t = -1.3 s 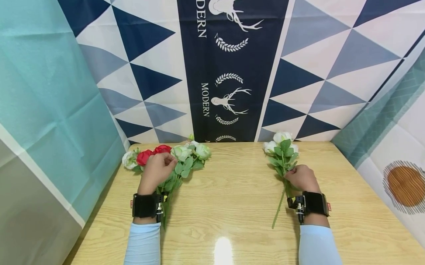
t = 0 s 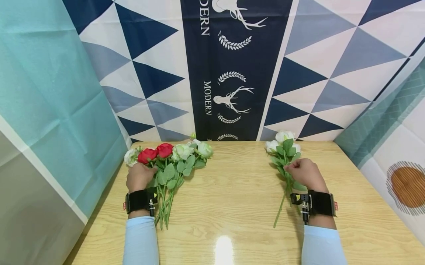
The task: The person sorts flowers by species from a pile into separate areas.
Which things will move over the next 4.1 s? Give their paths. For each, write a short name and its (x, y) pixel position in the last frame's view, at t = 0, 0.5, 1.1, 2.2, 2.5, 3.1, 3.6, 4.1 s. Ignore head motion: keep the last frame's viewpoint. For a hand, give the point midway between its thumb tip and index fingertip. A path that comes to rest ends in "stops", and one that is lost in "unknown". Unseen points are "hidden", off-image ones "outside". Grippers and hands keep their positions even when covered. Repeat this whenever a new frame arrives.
red rose: (149, 160) (149, 159) (146, 142) (203, 146) (211, 149) (216, 148) (217, 161) (209, 147)
left hand: (160, 173) (159, 172) (157, 151) (210, 153) (217, 155) (223, 158) (222, 169) (219, 159)
right hand: (296, 170) (295, 169) (293, 163) (227, 172) (223, 175) (226, 173) stops

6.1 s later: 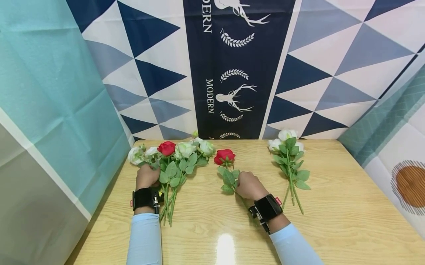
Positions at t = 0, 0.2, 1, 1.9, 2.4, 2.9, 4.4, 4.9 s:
white flower sprig with bud: (146, 158) (146, 158) (149, 149) (190, 114) (212, 117) (207, 126) (204, 124) (219, 124)
left hand: (165, 169) (163, 170) (160, 155) (199, 136) (218, 144) (217, 147) (219, 150) (210, 149)
right hand: (249, 187) (248, 188) (246, 189) (228, 169) (223, 181) (226, 182) unknown

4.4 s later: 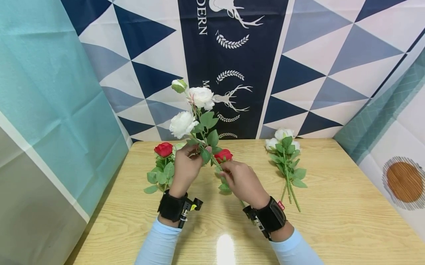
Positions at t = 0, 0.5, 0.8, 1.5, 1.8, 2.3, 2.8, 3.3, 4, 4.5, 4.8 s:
white flower sprig with bud: (201, 125) (215, 125) (240, 124) (268, 140) (270, 144) (269, 147) (265, 153) (266, 151) (261, 151) stops
left hand: (216, 150) (207, 149) (191, 148) (187, 148) (187, 148) (189, 150) (190, 152) (191, 153) (187, 154) (178, 166) (183, 169)

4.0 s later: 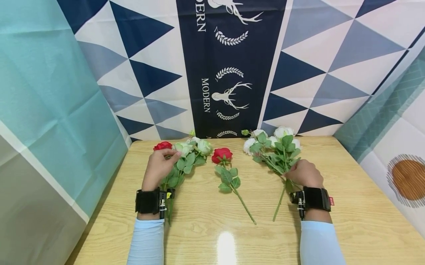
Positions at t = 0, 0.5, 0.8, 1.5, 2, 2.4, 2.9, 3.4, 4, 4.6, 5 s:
long-stemmed pale green rose: (198, 157) (198, 157) (198, 157) (198, 157) (194, 153) (193, 144) (188, 134) (193, 126) (224, 139) (228, 142) (226, 145)
pale green rose with drooping petal: (184, 156) (184, 156) (184, 156) (184, 156) (176, 153) (174, 149) (180, 158) stops
left hand: (186, 154) (178, 166) (183, 170) (182, 177) (178, 172) (178, 165) (174, 156) (185, 152) (219, 167) (230, 176) (229, 176)
right hand: (296, 176) (288, 169) (279, 169) (273, 165) (270, 165) (269, 165) (268, 166) (264, 165) (231, 157) (230, 161) (230, 164)

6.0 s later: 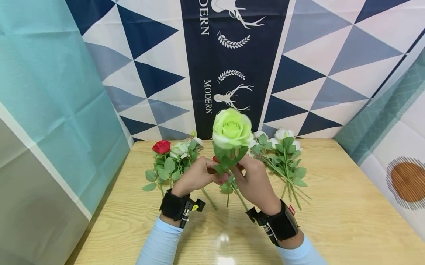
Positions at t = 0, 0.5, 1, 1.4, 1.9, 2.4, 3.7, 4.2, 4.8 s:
long-stemmed pale green rose: (231, 150) (293, 117) (332, 133) (330, 155) (330, 164) (327, 165) stops
pale green rose with drooping petal: (181, 158) (181, 158) (181, 158) (181, 158) (181, 158) (187, 157) (194, 131) (226, 135) (234, 138)
left hand: (234, 177) (219, 168) (213, 168) (213, 176) (211, 182) (212, 185) (212, 157) (239, 167) (246, 178)
right hand: (235, 162) (292, 143) (342, 153) (342, 171) (347, 180) (348, 177) (267, 146) (240, 152) (242, 159)

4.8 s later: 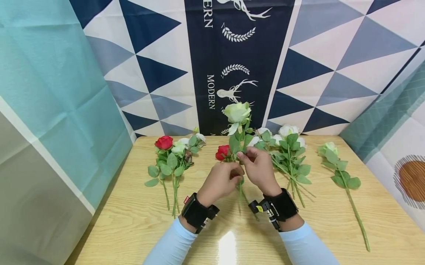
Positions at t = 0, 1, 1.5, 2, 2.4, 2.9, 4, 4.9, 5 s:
pale green rose with drooping petal: (238, 135) (249, 152) (242, 139) (234, 127) (254, 110) (343, 113) (333, 151) (338, 153) (338, 153)
left hand: (249, 176) (232, 164) (236, 167) (239, 166) (230, 159) (205, 148) (203, 150) stops
right hand: (246, 157) (242, 154) (240, 156) (239, 155) (262, 142) (348, 138) (345, 173) (340, 174) (341, 173)

